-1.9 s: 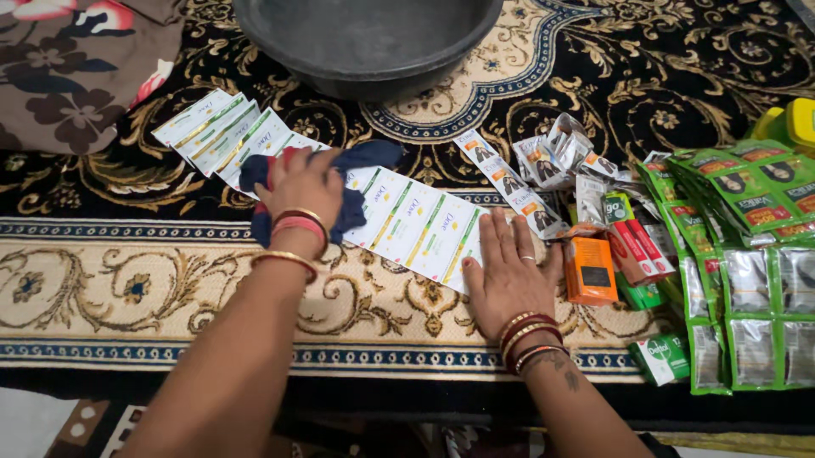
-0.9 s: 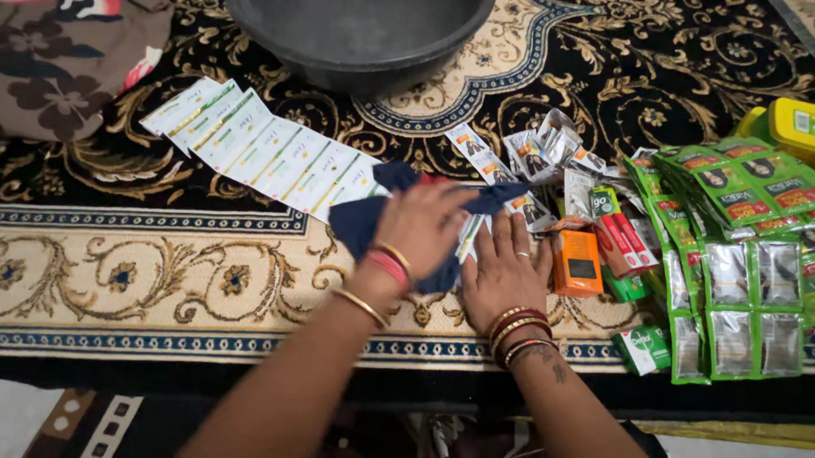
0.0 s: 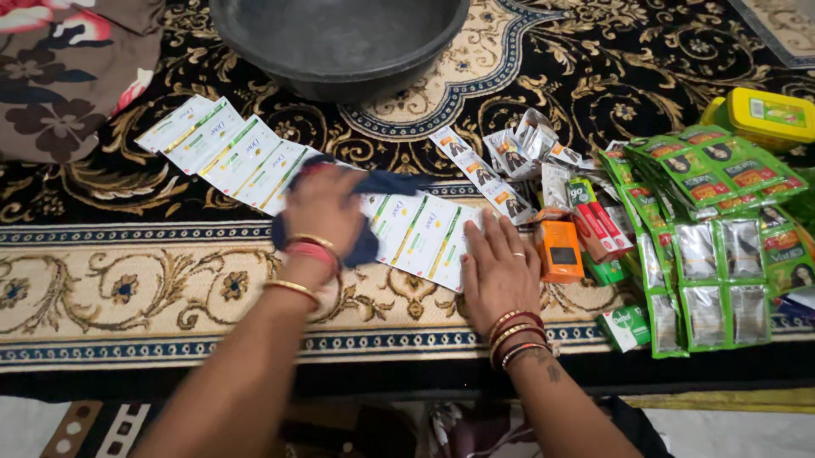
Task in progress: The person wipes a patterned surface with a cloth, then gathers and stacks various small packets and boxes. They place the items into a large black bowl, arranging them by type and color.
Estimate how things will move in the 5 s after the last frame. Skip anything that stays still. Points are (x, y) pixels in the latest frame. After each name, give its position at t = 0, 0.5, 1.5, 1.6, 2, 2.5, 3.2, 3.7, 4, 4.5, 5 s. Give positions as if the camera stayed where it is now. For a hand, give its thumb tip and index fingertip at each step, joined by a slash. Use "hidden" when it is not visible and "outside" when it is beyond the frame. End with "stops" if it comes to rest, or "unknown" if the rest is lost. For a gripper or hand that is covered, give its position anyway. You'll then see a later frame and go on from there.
navy and red cloth: (334, 210) (381, 226) (417, 229) (418, 229) (402, 228) (348, 191) (330, 190) (367, 217) (367, 212) (311, 177) (363, 213)
strip of white Dove sachets: (312, 191) (329, 179) (352, 181) (354, 181) (354, 180) (373, 194) (384, 194) (410, 210) (415, 205) (408, 214) (426, 223)
left hand: (358, 202)/(359, 175) (449, 229)/(449, 201) (449, 213)/(444, 176) (451, 220)/(443, 186) (467, 226)/(465, 196) (382, 177)/(384, 161) (385, 200)/(380, 175) (404, 211)/(404, 191) (440, 197)/(440, 181) (355, 177)/(347, 150) (327, 190)/(288, 164)
right hand: (468, 256)/(472, 220) (467, 256)/(478, 217) (465, 258)/(477, 231) (468, 256)/(474, 238) (463, 261)/(481, 215) (464, 265)/(477, 242) (468, 277)/(452, 226) (475, 281)/(462, 237) (476, 280)/(463, 246) (468, 272)/(465, 250) (450, 265)/(465, 235)

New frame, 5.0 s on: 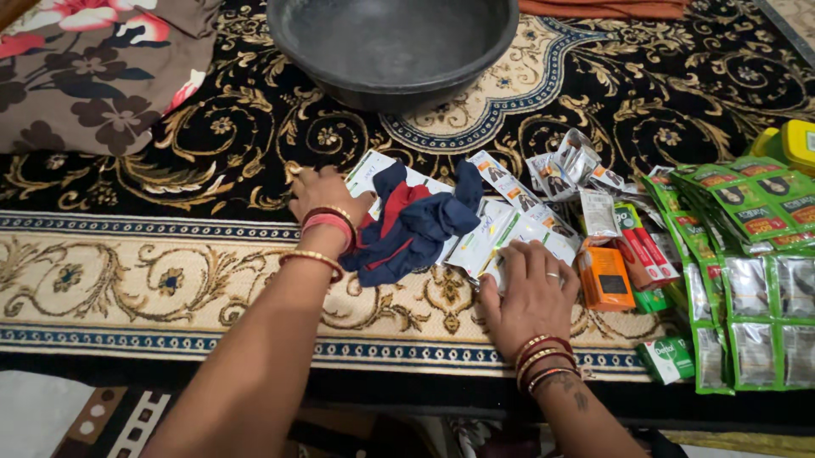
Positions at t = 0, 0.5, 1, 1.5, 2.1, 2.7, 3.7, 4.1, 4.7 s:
navy and red cloth: (410, 223) (410, 223) (410, 223) (371, 192) (270, 195) (228, 236) stops
strip of white Dove sachets: (465, 235) (466, 230) (422, 195) (428, 209) (424, 209) (430, 215) (464, 231) stops
left hand: (367, 196)/(331, 168) (387, 201)/(348, 163) (296, 136)/(271, 108) (411, 190)/(418, 161) (274, 183)/(268, 162) (353, 189)/(328, 154) (402, 210)/(394, 185) (412, 210)/(394, 180) (410, 192)/(394, 184)
right hand: (488, 280)/(506, 251) (486, 278)/(505, 251) (489, 279)/(507, 250) (494, 283)/(487, 251) (494, 285)/(488, 252) (494, 291)/(492, 256) stops

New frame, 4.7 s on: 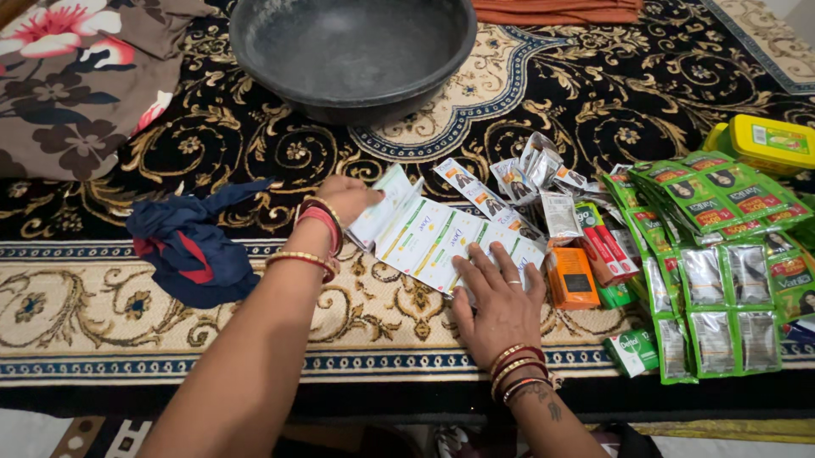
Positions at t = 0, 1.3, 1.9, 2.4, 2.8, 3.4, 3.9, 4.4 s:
strip of white Dove sachets: (439, 239) (439, 250) (452, 261) (476, 287) (471, 266) (488, 293) (484, 278) (498, 299)
left hand: (382, 200)/(367, 193) (411, 241)/(426, 232) (407, 250)/(430, 226) (487, 298)/(482, 250) (460, 260)/(484, 234) (517, 299)/(525, 241) (470, 264)/(488, 233) (519, 280)/(527, 240)
right hand: (463, 292)/(461, 260) (458, 279)/(469, 240) (506, 274)/(507, 255) (489, 231)/(489, 207) (520, 272)/(526, 242) (505, 243)/(518, 214) (540, 278)/(549, 263) (510, 249)/(520, 225)

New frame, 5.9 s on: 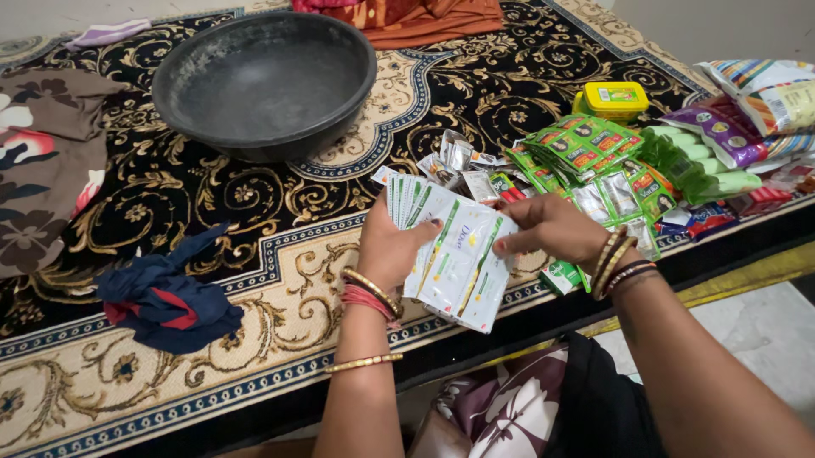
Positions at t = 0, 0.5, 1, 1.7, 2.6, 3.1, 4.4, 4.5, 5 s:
strip of white Dove sachets: (452, 252) (450, 254) (439, 243) (457, 248) (449, 214) (439, 227) (424, 208) (406, 199) (403, 202)
large black bowl: (264, 84) (264, 84) (264, 84) (264, 84) (264, 84) (264, 84) (264, 84) (264, 84) (270, 67)
left hand: (439, 224)/(428, 195) (470, 235)/(469, 211) (423, 220)/(414, 194) (469, 233)/(466, 202) (418, 209)/(407, 184) (431, 193)/(427, 181) (407, 214)/(406, 184) (387, 178)/(375, 144) (313, 139)/(310, 131)
right hand: (499, 248)/(487, 238) (458, 223)/(466, 191) (488, 226)/(485, 227) (461, 197)/(462, 184) (484, 188)/(477, 176) (448, 199)/(445, 188) (423, 244)/(439, 215) (419, 234)/(433, 209) (411, 233)/(431, 203)

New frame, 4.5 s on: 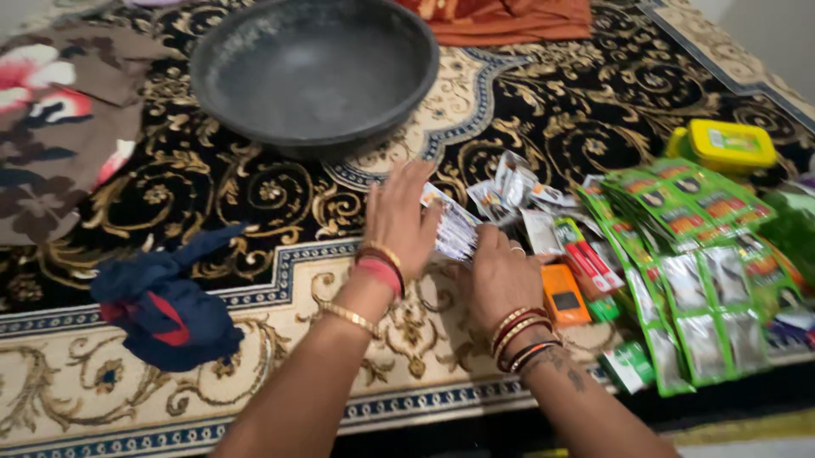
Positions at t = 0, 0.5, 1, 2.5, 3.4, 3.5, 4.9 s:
navy and red cloth: (163, 308) (163, 308) (163, 308) (163, 308) (182, 327) (120, 278) (406, 271)
strip of white Dove sachets: (456, 232) (451, 233) (451, 256) (528, 225) (515, 339) stops
large black bowl: (315, 71) (324, 65) (351, 156) (348, 211) (354, 216) (377, 208) (379, 221)
left hand: (437, 204)/(429, 163) (361, 144)/(360, 135) (350, 250)/(354, 238) (230, 222)/(194, 191) (194, 288)/(183, 267) (136, 242)/(123, 220) (391, 310)/(428, 262)
right hand: (464, 270)/(485, 245) (454, 266)/(483, 236) (460, 284)/(492, 245) (514, 239)/(558, 238) (486, 230)/(496, 215) (507, 215)/(522, 194) (525, 214)/(535, 227)

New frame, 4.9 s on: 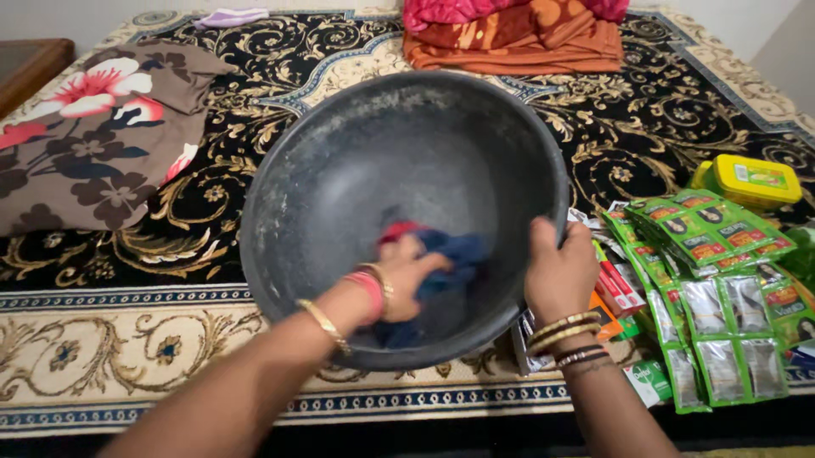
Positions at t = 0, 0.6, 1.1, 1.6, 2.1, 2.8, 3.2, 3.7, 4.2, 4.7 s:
navy and red cloth: (427, 267) (504, 192) (271, 269) (225, 251) (235, 269) (223, 328) stops
strip of white Dove sachets: (527, 343) (527, 343) (527, 343) (527, 343) (527, 343) (537, 310) (530, 298) (571, 277) (510, 207) (580, 277)
large black bowl: (405, 219) (385, 220) (402, 225) (400, 213) (409, 210) (382, 219) (374, 222) stops
left hand: (408, 307)/(447, 266) (489, 196)/(503, 139) (281, 247)/(312, 256) (160, 185)/(196, 179) (146, 222)/(171, 194) (488, 281)/(457, 253) (468, 287)/(459, 270) (515, 277)/(487, 254) (529, 211)/(498, 186) (569, 290)/(556, 232)
right hand: (542, 223)/(551, 237) (540, 223)/(543, 239) (539, 227)/(548, 243) (502, 239)/(493, 248) (499, 267)/(497, 258) (517, 334)/(586, 298) (525, 336)/(574, 309) (606, 260)/(593, 261) (514, 229)/(527, 217) (581, 309)/(580, 304)

